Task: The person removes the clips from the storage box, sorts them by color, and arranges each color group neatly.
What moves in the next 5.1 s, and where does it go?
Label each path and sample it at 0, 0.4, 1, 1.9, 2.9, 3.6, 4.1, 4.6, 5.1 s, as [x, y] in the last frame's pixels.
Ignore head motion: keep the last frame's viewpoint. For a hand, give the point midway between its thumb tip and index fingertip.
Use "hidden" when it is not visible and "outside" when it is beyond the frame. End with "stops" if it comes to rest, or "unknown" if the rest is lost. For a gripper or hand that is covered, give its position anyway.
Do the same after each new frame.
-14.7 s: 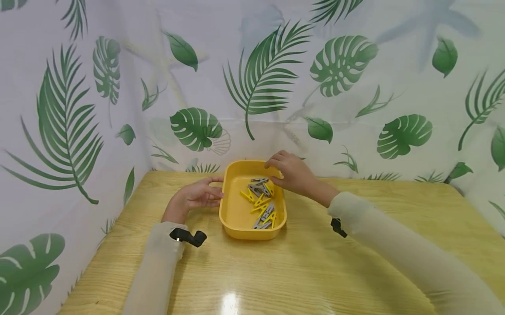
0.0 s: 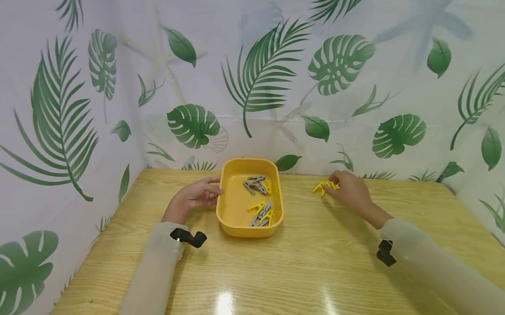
yellow clip: [256, 207] [256, 207] [256, 207] [253, 207] [253, 208] [256, 199] [278, 191] [303, 180] [331, 176]
right hand: [328, 183] [293, 180] [264, 199] [259, 203] [256, 205] [264, 199] [289, 188] [311, 179] [337, 178]

